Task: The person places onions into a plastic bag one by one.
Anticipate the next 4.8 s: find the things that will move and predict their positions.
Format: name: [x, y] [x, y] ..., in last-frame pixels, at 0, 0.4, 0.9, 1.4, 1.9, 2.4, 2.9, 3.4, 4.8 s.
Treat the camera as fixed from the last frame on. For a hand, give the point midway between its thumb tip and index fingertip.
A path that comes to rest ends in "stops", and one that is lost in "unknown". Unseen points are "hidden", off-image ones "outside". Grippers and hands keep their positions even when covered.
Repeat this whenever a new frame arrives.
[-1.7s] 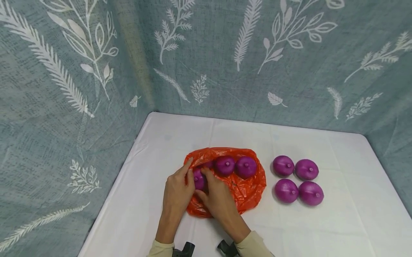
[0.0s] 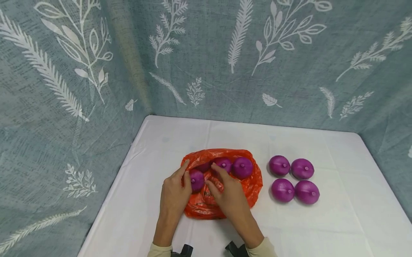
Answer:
purple onion: [307, 192] [307, 192] [307, 192] [307, 192] [307, 192] [307, 192] [308, 191] [312, 189] [246, 176]
right hand: [201, 172] [237, 158] [288, 157] [316, 170] [303, 182] [301, 186] [300, 188] [303, 186] [236, 175]

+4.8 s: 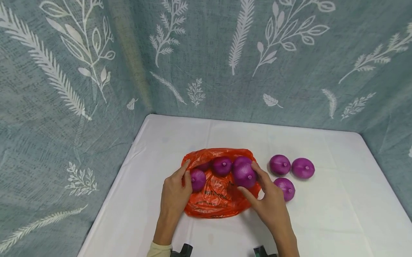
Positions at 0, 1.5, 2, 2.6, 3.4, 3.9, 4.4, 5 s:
purple onion: [245, 176] [216, 182] stops
right hand: [236, 175] [208, 179] [207, 179] [209, 178] [235, 168] [269, 159] [299, 157] [296, 164]

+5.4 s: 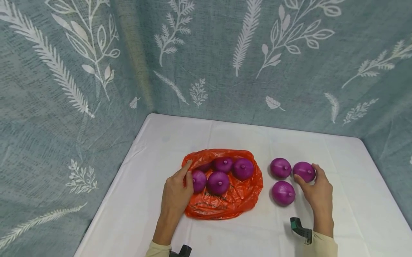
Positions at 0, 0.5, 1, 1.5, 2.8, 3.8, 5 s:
purple onion: [304, 172] [304, 172] [307, 172] [309, 167] [246, 181] [240, 185] [239, 184]
right hand: [294, 170] [295, 169] [298, 169] [299, 164] [236, 178] [231, 181] [231, 181]

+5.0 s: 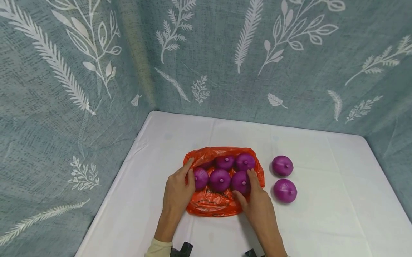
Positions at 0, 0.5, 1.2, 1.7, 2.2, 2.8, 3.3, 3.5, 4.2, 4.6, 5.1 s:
purple onion: [285, 191] [285, 191] [285, 191] [285, 191] [284, 192] [284, 191] [277, 184] [267, 183] [219, 189] [209, 194] [204, 197]
right hand: [232, 179] [245, 172] [274, 170] [282, 182] [275, 188] [273, 188] [266, 182] [256, 181] [210, 186] [199, 191] [194, 193]

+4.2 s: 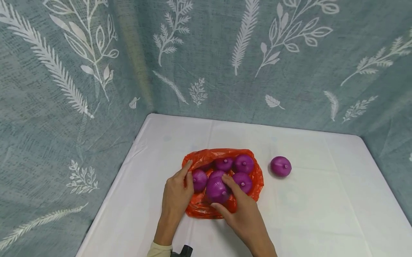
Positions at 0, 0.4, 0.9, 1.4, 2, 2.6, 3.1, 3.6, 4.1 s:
purple onion: [218, 190] [208, 195] [203, 198] stops
right hand: [209, 188] [198, 193] [193, 195] [192, 198] [192, 198] [212, 183] [255, 165] [280, 161] [270, 164]

